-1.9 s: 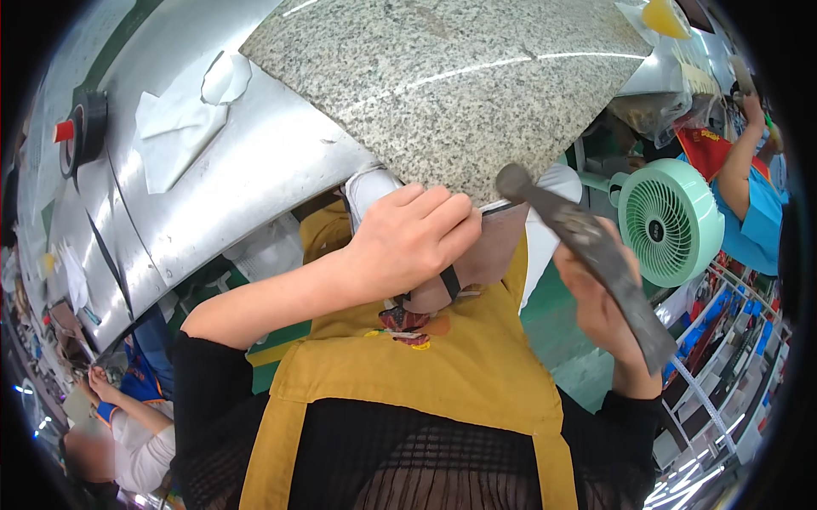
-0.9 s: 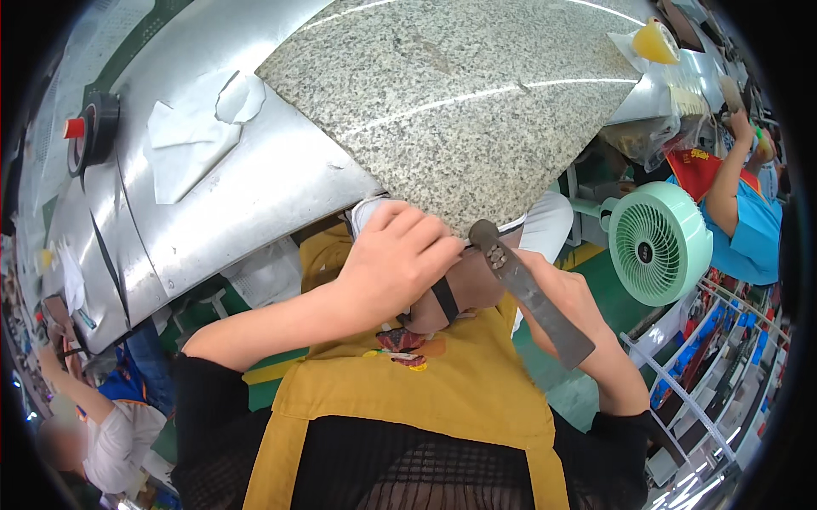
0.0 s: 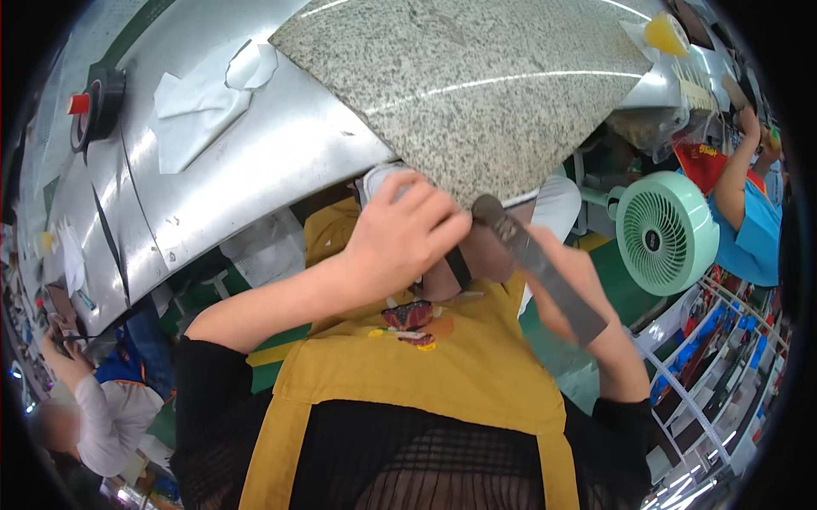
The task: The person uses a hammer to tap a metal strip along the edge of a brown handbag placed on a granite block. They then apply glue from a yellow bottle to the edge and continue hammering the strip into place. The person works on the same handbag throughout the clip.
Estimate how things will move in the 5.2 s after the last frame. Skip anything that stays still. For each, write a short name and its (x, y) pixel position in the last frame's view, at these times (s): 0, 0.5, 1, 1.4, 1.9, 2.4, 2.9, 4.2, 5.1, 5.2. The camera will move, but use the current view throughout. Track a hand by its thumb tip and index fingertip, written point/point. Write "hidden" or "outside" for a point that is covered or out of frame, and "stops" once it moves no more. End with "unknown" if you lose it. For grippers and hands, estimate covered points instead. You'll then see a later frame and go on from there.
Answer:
wooden-handled metal hammer: (536, 261) (522, 114) (530, 114) (530, 114) (543, 113) (591, 235) (551, 257) (556, 252) (550, 249) (558, 245)
brown handbag piece: (465, 255) (445, 281) (457, 269) (469, 250) (469, 248) (471, 260) (470, 253) (467, 258) stops
left hand: (445, 233)/(460, 218) (443, 248)/(447, 237) (452, 235)/(446, 228) (472, 209)/(471, 200) (466, 222)/(486, 209) (461, 234)/(488, 213) (454, 228)/(479, 206) (440, 239)/(470, 220) stops
right hand: (523, 264)/(516, 229) (523, 163)/(532, 133) (502, 240)/(508, 225) (521, 208)/(531, 195) (540, 128)/(552, 103) (562, 252)/(554, 208) (540, 266)/(536, 221) (539, 271)/(530, 218) (537, 256)/(521, 224) (542, 254)/(529, 220)

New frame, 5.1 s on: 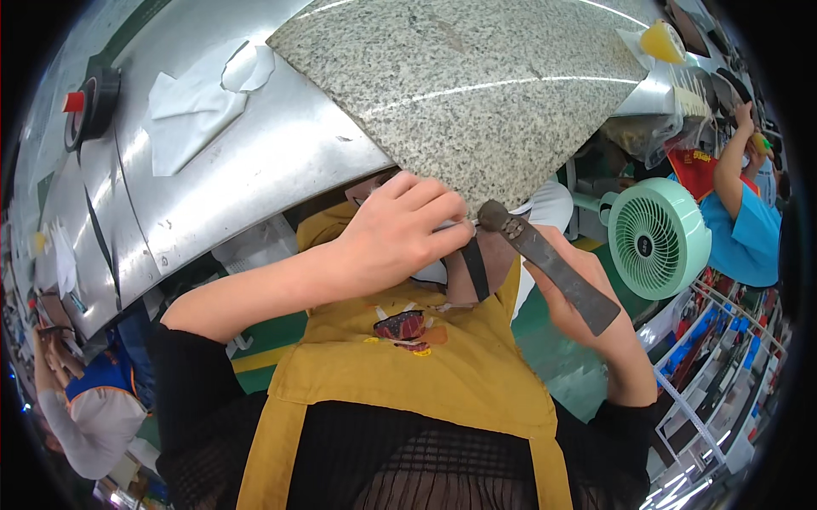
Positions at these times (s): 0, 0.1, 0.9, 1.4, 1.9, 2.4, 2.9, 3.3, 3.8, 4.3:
wooden-handled metal hammer: (546, 259) (554, 255) (540, 261) (557, 250) (542, 267) (541, 256) (584, 257) (531, 267) (565, 252) (528, 262)
brown handbag piece: (460, 264) (459, 264) (438, 237) (440, 238) (440, 235) (442, 236) (446, 237) (438, 232) stops
left hand: (437, 241)/(462, 228) (435, 242)/(463, 230) (461, 293)/(476, 263) (450, 286)/(469, 259) (453, 283)/(468, 259) (448, 285)/(470, 257) (457, 281)/(473, 261) stops
right hand: (533, 266)/(517, 234) (537, 264)/(525, 230) (525, 281)/(513, 231) (538, 268)/(526, 224) (518, 280)/(507, 230) (521, 279)/(516, 225) (553, 265)/(548, 237) (517, 286)/(513, 236) (527, 276)/(520, 234) (511, 267)/(497, 236)

